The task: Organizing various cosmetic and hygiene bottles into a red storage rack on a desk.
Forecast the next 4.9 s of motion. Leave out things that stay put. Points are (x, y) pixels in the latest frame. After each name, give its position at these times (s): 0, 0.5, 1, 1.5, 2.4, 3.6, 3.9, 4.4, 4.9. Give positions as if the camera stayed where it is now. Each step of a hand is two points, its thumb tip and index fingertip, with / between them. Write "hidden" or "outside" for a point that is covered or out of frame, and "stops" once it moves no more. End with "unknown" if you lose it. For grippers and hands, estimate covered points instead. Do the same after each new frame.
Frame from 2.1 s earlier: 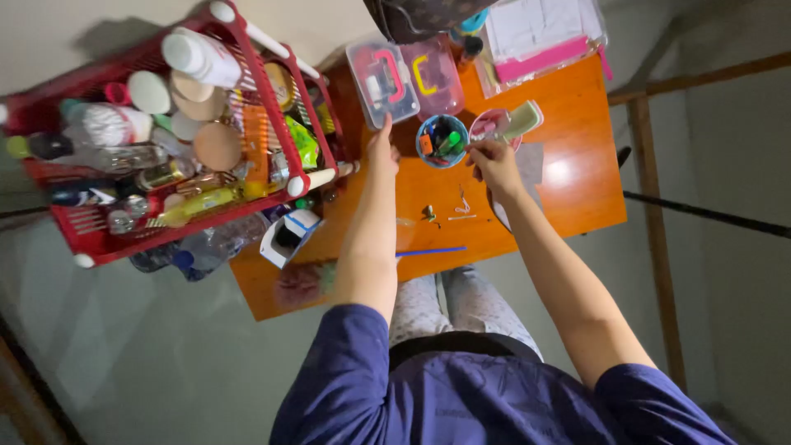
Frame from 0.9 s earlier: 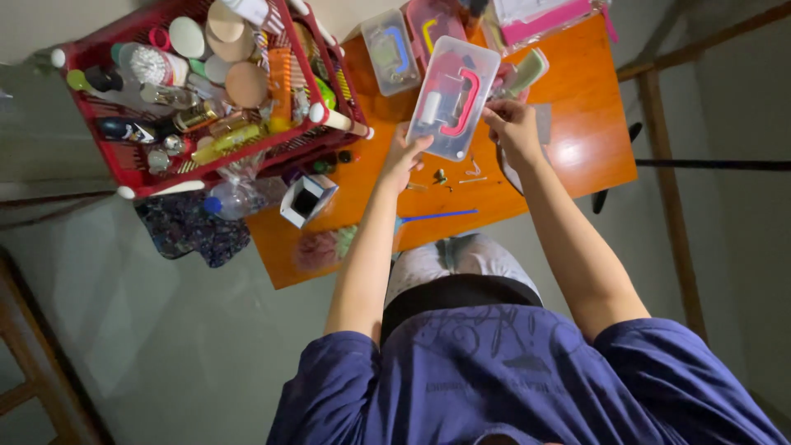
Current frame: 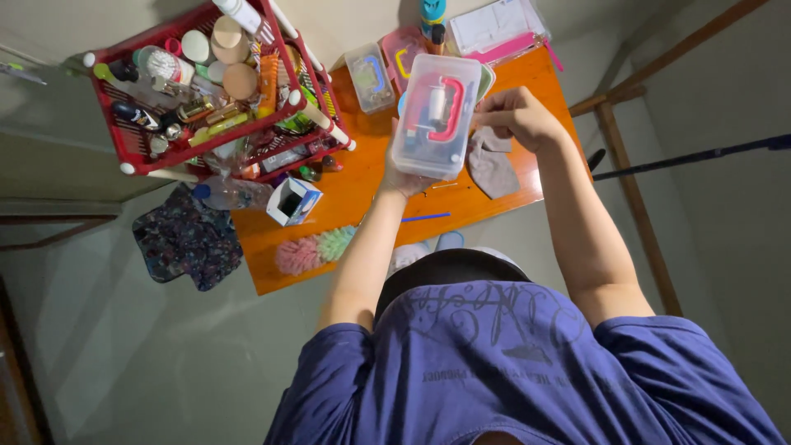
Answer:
clear plastic box with pink handle: (435, 115) (442, 121) (428, 93) (430, 98) (373, 108) (357, 64) (366, 76) (383, 76) (372, 83)
left hand: (391, 116)/(446, 109) (409, 114)/(466, 123) (391, 92)/(440, 86) (382, 107)/(423, 106) (367, 113)/(365, 124) (355, 85)/(394, 69) (386, 104)/(388, 109) (381, 92)/(361, 80) (387, 148)/(380, 145)
right hand: (480, 116)/(480, 116) (444, 55)/(428, 96) (484, 32)/(473, 47) (465, 105)/(452, 98) (467, 127)/(466, 126) (411, 91)/(406, 91) (430, 92)/(426, 94) (482, 99)/(481, 102) (470, 164)/(468, 156)

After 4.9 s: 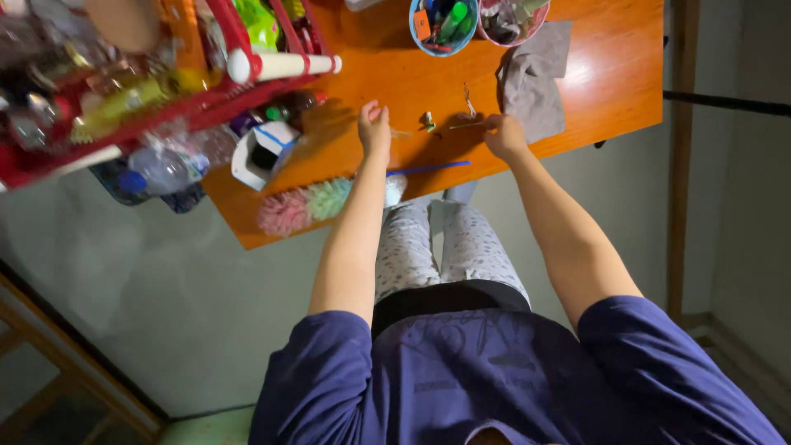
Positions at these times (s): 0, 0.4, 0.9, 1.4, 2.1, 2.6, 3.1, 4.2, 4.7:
small green wrapper: (428, 120) (428, 120) (428, 120) (432, 88) (444, 123) (440, 168) (388, 148) (471, 115) (471, 115)
cotton swab: (465, 126) (440, 116) (437, 102) (471, 125) stops
left hand: (385, 105)/(375, 98) (383, 121)/(378, 116) (377, 133)/(374, 127) (388, 133)/(386, 127) (420, 144)/(422, 135) (426, 177)/(429, 168) (364, 168)/(367, 155) (340, 154)/(336, 145) (376, 145)/(371, 135)
right hand: (487, 129)/(485, 117) (464, 110)/(455, 87) (451, 93)/(442, 64) (468, 100)/(462, 88) (452, 128)/(451, 122) (457, 193)/(460, 185) (432, 170)/(433, 153) (398, 127)/(395, 116) (398, 132)/(399, 117)

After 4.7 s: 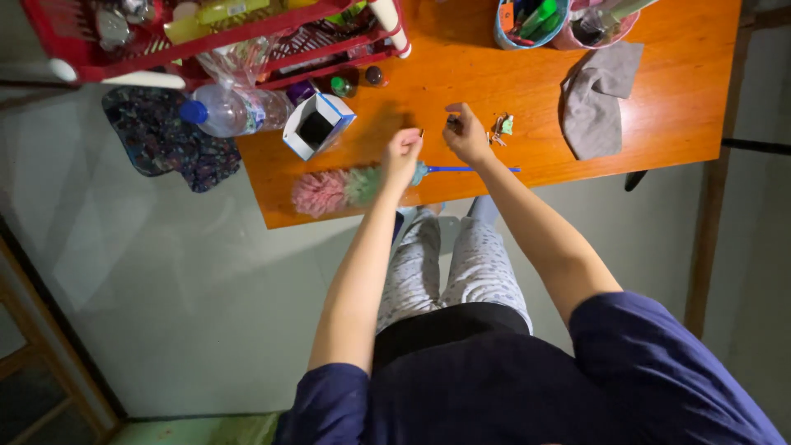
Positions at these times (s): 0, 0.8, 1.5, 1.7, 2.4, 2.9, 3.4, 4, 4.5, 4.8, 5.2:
blue and white cardboard box: (318, 125) (318, 125) (318, 125) (318, 125) (318, 125) (326, 142) (434, 128) (466, 87) (489, 108) (483, 115) (464, 127)
metal binder clip: (454, 122) (604, 11) hidden hidden hidden hidden hidden hidden hidden hidden hidden
left hand: (422, 138)/(418, 129) (466, 117)/(466, 120) (450, 119)/(444, 119) (465, 141)/(453, 114) (484, 114)/(501, 119) (352, 167)/(344, 159) (441, 170)/(430, 165) (447, 109)/(427, 37) (451, 139)/(463, 89) (445, 142)/(464, 90) (459, 115)/(450, 90)
right hand: (445, 130)/(449, 116) (637, 1)/outside (476, 122)/(474, 125) (461, 115)/(436, 118) (491, 163)/(497, 144) (495, 167)/(498, 149) (457, 126)/(465, 111) (498, 112)/(508, 113) (454, 112)/(464, 82) (457, 104)/(460, 94) (443, 130)/(446, 107)

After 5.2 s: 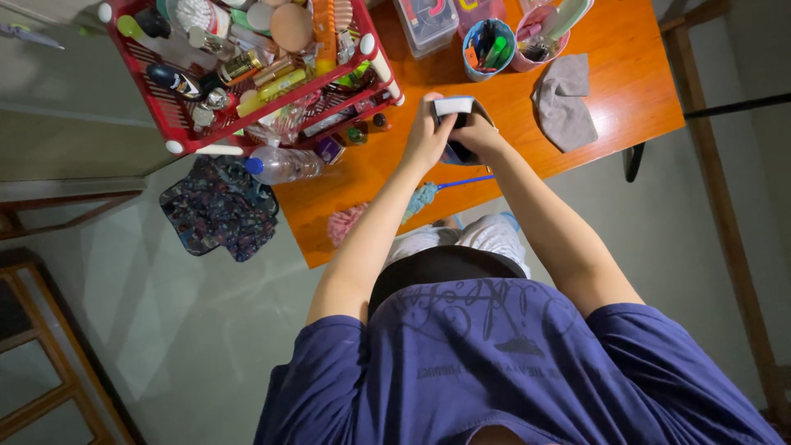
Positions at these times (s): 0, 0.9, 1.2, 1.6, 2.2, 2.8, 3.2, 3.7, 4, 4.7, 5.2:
blue and white cardboard box: (460, 124) (444, 122) (468, 128) (430, 126) (454, 131) outside outside (497, 21) (497, 21) (497, 21) hidden
gray cloth: (564, 101) (564, 101) (564, 101) (564, 101) (564, 101) (564, 101) (564, 101) (564, 101) (564, 101) (607, 142) (456, 205)
left hand: (453, 113)/(441, 95) (422, 110)/(427, 94) (443, 118)/(447, 105) (405, 119)/(400, 110) (428, 117)/(421, 111) (453, 115)/(439, 105) (458, 123)/(444, 118) (472, 127)/(467, 122) (497, 146)/(493, 142) (492, 197)/(490, 192) (445, 189)/(445, 170)
right hand: (442, 130)/(441, 112) (458, 129)/(447, 110) (445, 127)/(445, 123) (460, 122)/(465, 113) (471, 158)/(480, 141) (522, 17)/outside (508, 21)/outside (536, 27)/outside (644, 85)/(638, 86) (615, 137)/(637, 121) (473, 209)/(461, 198)

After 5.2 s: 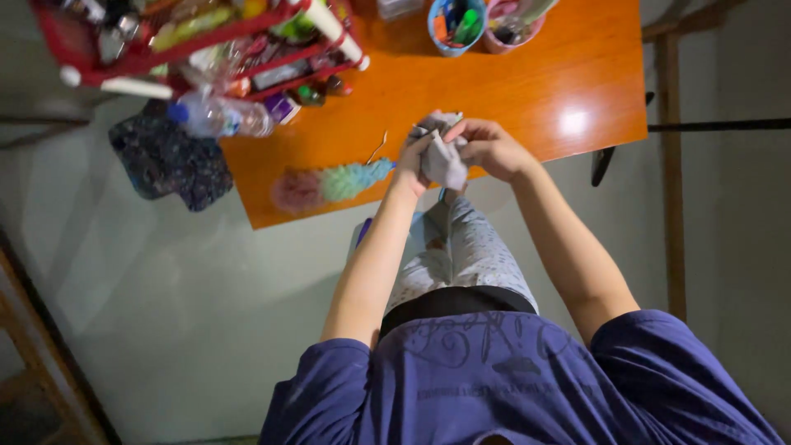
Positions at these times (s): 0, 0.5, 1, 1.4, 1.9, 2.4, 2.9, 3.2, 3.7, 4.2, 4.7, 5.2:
gray cloth: (442, 152) (311, 183) (304, 184) (353, 158) (409, 165) (404, 168) (366, 181) (358, 187) (355, 184) (362, 182) (365, 176) (385, 169)
pastel duster with blue handle: (342, 183) (323, 166) (321, 163) (438, 119) (635, 114) (439, 142) (413, 115) (429, 99) (464, 121) (404, 179) (404, 163) (592, 112)
small green wrapper: (515, 121) (515, 121) (515, 121) (515, 121) (515, 121) (406, 142) (372, 182) (355, 203) (330, 232) stops
left hand: (434, 134)/(436, 114) (279, 173)/(281, 168) (274, 173)/(274, 169) (327, 142)/(328, 134) (394, 144)/(396, 141) (384, 149)/(389, 147) (342, 165)/(346, 161) (334, 173)/(334, 168) (331, 170)/(333, 166) (340, 166)/(345, 162) (343, 162)/(347, 156) (366, 152)/(370, 149)
right hand: (461, 154)/(449, 141) (378, 174)/(371, 168) (370, 161)/(365, 158) (471, 152)/(476, 146) (612, 158)/(626, 149) (471, 182)/(464, 166) (452, 150)/(444, 135) (455, 143)/(447, 126) (500, 162)/(490, 145) (442, 204)/(429, 190) (438, 200)/(427, 183) (560, 161)/(564, 147)

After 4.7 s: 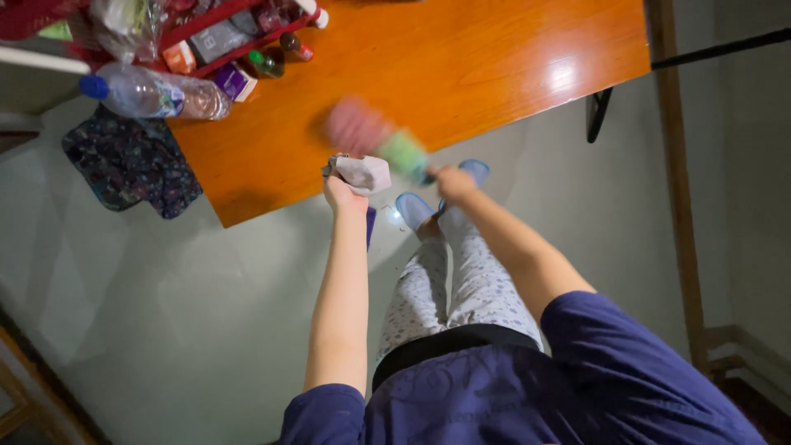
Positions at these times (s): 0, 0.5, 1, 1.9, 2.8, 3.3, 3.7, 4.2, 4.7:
gray cloth: (361, 173) (383, 163) (424, 144) (414, 170) (396, 167) (345, 181) (325, 206) (305, 282) (303, 278)
pastel duster with blue handle: (400, 152) (606, 73) (568, 62) outside (380, 9) (405, 48) (359, 110) (289, 150) (324, 161)
left hand: (336, 160)/(339, 154) (360, 146)/(364, 143) (400, 130)/(403, 124) (388, 166)/(389, 156) (362, 168)/(366, 161) (312, 190)/(315, 176) (290, 220)/(296, 205) (277, 304)/(278, 288) (277, 299)/(278, 284)
right hand: (444, 189)/(428, 172) (573, 132)/(576, 116) (597, 114)/(597, 86) outside (430, 46)/(417, 23) (437, 94)/(428, 64) (412, 135)/(391, 118) (343, 176)/(330, 170) (372, 170)/(359, 169)

